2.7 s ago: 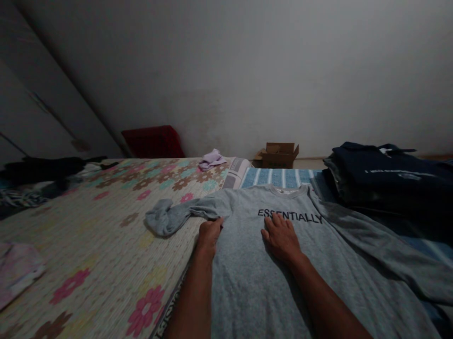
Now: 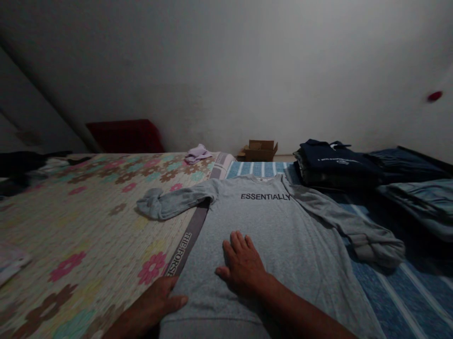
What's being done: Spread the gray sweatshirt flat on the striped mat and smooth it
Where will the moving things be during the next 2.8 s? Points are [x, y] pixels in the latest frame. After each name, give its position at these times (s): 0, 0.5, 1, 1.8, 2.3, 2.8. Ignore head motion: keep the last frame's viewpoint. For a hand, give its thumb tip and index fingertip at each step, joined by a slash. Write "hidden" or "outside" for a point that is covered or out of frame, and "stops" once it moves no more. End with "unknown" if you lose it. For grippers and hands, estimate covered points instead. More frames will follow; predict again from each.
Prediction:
left hand: [192, 299]/[199, 297] [208, 246]/[206, 252] unknown
right hand: [216, 271]/[224, 242] [220, 267]/[227, 242] [220, 266]/[230, 240] [207, 295]/[215, 259] [207, 304]/[215, 265] [236, 304]/[241, 264]

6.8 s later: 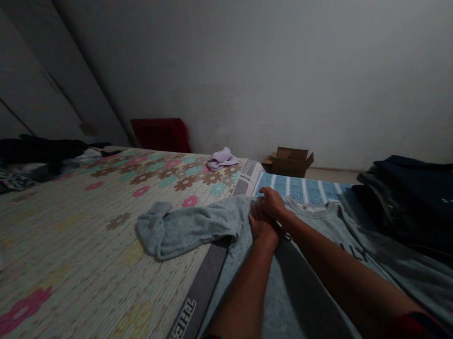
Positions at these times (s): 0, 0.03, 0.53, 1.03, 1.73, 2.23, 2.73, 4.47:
gray sweatshirt: [308, 281] [307, 280] [301, 280] [313, 290] [304, 284] [307, 283] [308, 286] [319, 299]
left hand: [281, 222]/[270, 203] [281, 223]/[269, 203] [284, 218]/[267, 205] [320, 235]/[307, 219] [361, 242]/[343, 224] [363, 231]/[346, 215] [374, 228]/[346, 211] [433, 305]/[401, 268]
right hand: [261, 199]/[259, 193] [263, 200]/[261, 195] [288, 211]/[286, 210] [445, 304]/[433, 287] outside/[440, 281] outside outside outside

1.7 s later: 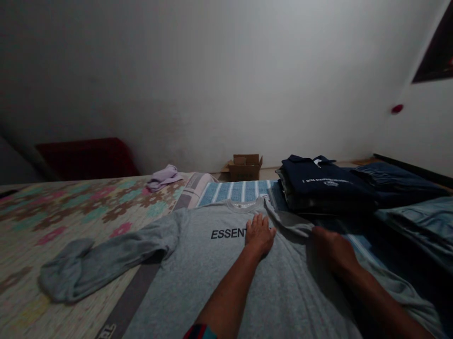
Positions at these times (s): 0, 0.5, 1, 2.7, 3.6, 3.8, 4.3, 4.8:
gray sweatshirt: [244, 278] [245, 276] [245, 278] [249, 285] [248, 296] [248, 298] [246, 301] [245, 301]
left hand: [275, 228]/[268, 218] [279, 218]/[272, 209] [285, 215]/[272, 206] [307, 257]/[297, 238] [354, 321]/[336, 282] outside/[345, 295] outside/[361, 322] outside/[366, 334]
right hand: [317, 236]/[314, 239] [325, 215]/[321, 213] [318, 213]/[316, 212] [333, 299]/[338, 307] outside outside outside outside

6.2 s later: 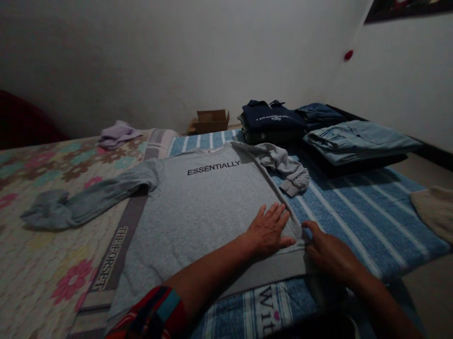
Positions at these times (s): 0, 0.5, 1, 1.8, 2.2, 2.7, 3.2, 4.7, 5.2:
left hand: [297, 242]/[290, 214] [302, 237]/[292, 214] [300, 237]/[294, 215] [270, 234]/[268, 212] [259, 228]/[249, 207] [245, 241]/[234, 218] [221, 245]/[213, 224] [171, 256]/[174, 237] [170, 263]/[172, 234]
right hand: [313, 245]/[302, 230] [306, 241]/[304, 238] [290, 237]/[284, 223] [263, 230]/[265, 213] [268, 238]/[276, 217] [269, 239]/[276, 217] [231, 246]/[235, 219] [260, 209]/[264, 213] [260, 213]/[262, 208]

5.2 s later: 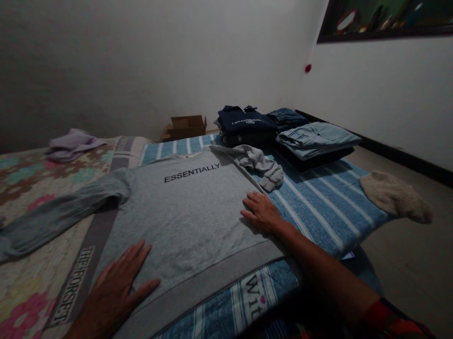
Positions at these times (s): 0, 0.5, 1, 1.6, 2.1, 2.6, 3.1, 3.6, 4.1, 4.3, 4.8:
left hand: [149, 279]/[151, 249] [147, 286]/[146, 252] [135, 298]/[131, 263] [178, 260]/[176, 237] [162, 264]/[157, 245] [165, 248]/[157, 232] [173, 218]/[166, 208] [165, 215]/[155, 206] [168, 204]/[154, 199] [163, 200]/[149, 196] [155, 205]/[143, 201]
right hand: [242, 212]/[244, 207] [242, 216]/[244, 201] [244, 215]/[245, 203] [242, 220]/[245, 203] [244, 218]/[246, 205] [244, 219]/[246, 205] [222, 207]/[226, 193] [223, 197]/[227, 184] [218, 188]/[222, 178] [218, 187]/[222, 176] [220, 185]/[224, 177]

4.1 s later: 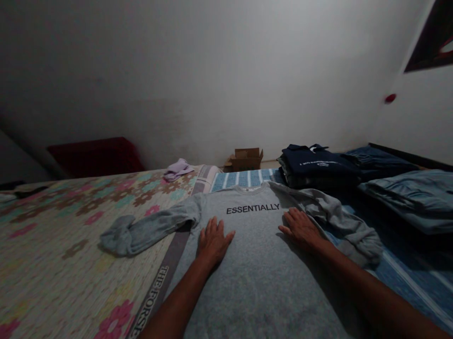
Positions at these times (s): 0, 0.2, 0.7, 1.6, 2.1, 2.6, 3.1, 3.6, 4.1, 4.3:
left hand: [232, 233]/[221, 223] [228, 227]/[217, 218] [221, 230]/[212, 222] [219, 234]/[211, 224] [220, 232]/[212, 223] [217, 245]/[209, 232] [228, 250]/[219, 237] [246, 271]/[240, 249] outside/[327, 287] [332, 333]/[314, 279]
right hand: [282, 229]/[285, 217] [281, 227]/[285, 214] [284, 225]/[287, 215] [284, 224]/[287, 214] [291, 234]/[294, 222] [312, 269]/[311, 248] [318, 303]/[319, 271] [326, 310]/[325, 272] [331, 305]/[326, 274] [335, 301]/[327, 274]

